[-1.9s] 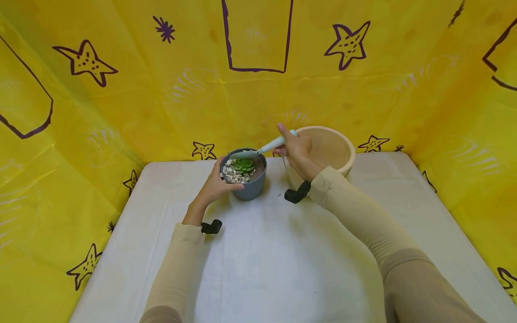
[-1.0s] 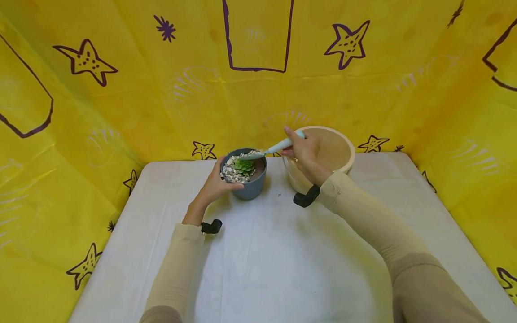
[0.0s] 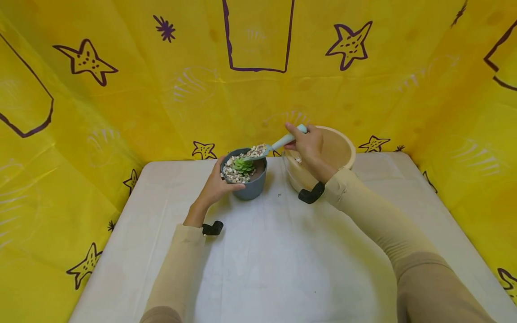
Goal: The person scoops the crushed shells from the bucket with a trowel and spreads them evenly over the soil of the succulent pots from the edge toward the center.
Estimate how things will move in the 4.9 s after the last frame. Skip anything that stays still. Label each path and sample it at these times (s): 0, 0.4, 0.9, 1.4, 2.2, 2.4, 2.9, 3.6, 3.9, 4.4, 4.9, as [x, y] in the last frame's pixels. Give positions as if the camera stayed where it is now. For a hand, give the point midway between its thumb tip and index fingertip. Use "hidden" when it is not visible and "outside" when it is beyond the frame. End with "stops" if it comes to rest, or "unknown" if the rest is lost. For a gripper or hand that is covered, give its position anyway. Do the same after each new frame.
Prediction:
right hand: [288, 126] [280, 127] [274, 132] [276, 126] [281, 126] [284, 126] [285, 127] [279, 130] stops

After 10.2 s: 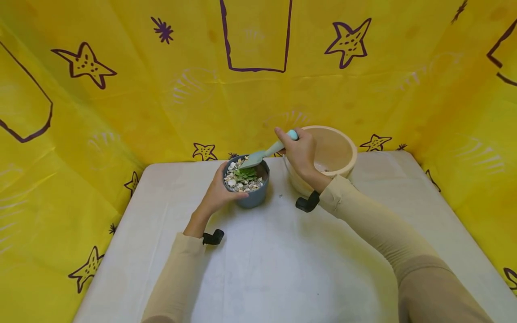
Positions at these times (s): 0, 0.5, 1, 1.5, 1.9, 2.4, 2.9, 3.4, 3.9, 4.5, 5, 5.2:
light blue trowel: [269, 152] [269, 152] [270, 150] [269, 151] [269, 151] [274, 148] [279, 148] [278, 146] [284, 140] [305, 126] [328, 123] [332, 124]
left hand: [234, 177] [233, 176] [235, 176] [235, 175] [234, 175] [234, 175] [234, 175] [235, 173] [235, 173] [236, 171] [254, 155] [264, 152]
right hand: [278, 135] [277, 136] [277, 132] [279, 132] [276, 131] [282, 132] [288, 132] [285, 129] [294, 119] [318, 103] [341, 103] [344, 104]

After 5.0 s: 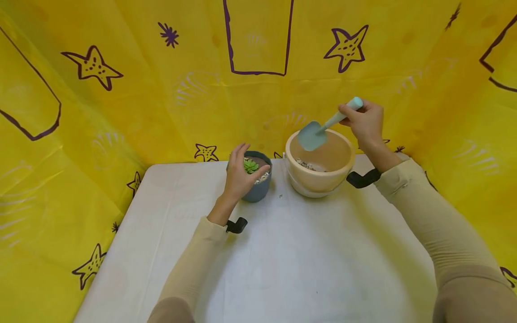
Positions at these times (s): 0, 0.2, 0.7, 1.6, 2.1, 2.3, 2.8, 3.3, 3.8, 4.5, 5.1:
light blue trowel: [327, 125] [331, 126] [333, 128] [331, 137] [328, 143] [326, 145] [321, 150] [312, 154] stops
left hand: [255, 155] [265, 152] [281, 152] [294, 156] stops
right hand: [339, 105] [342, 106] [343, 109] [338, 121] [332, 129] [330, 133] [320, 142] [308, 146] [313, 147] [312, 145] [312, 142]

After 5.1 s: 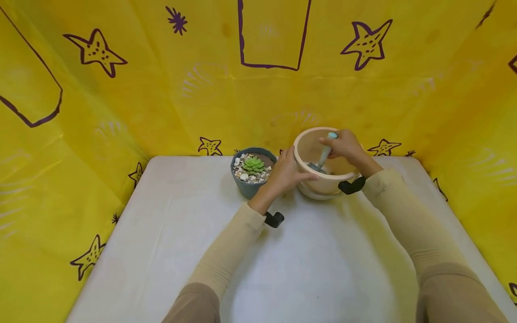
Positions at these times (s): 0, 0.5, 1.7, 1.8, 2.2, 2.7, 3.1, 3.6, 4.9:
light blue trowel: [324, 155] [328, 154] [345, 146] [346, 145] [352, 144] [356, 143] [357, 144] [357, 143] [342, 140]
left hand: [306, 158] [306, 157] [309, 157] [309, 157] [308, 157] [307, 157] [305, 157] [300, 157] [283, 153]
right hand: [323, 142] [333, 136] [365, 126] [368, 126] [376, 123] [382, 124] [384, 126] [385, 125] [370, 119]

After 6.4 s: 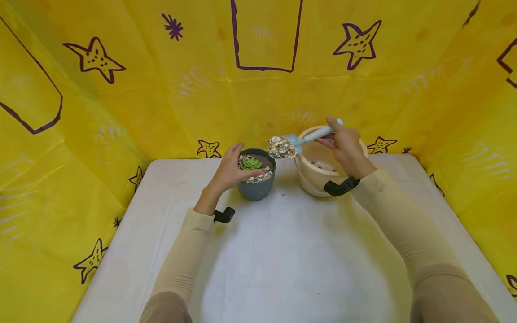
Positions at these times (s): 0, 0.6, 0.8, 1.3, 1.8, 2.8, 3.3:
light blue trowel: [305, 140] [294, 144] [294, 145] [292, 147] [290, 150] stops
left hand: [250, 156] [240, 160] [238, 163] [240, 166] [241, 169] stops
right hand: [326, 118] [314, 123] [312, 125] [310, 127] [307, 129] [304, 132] [303, 131]

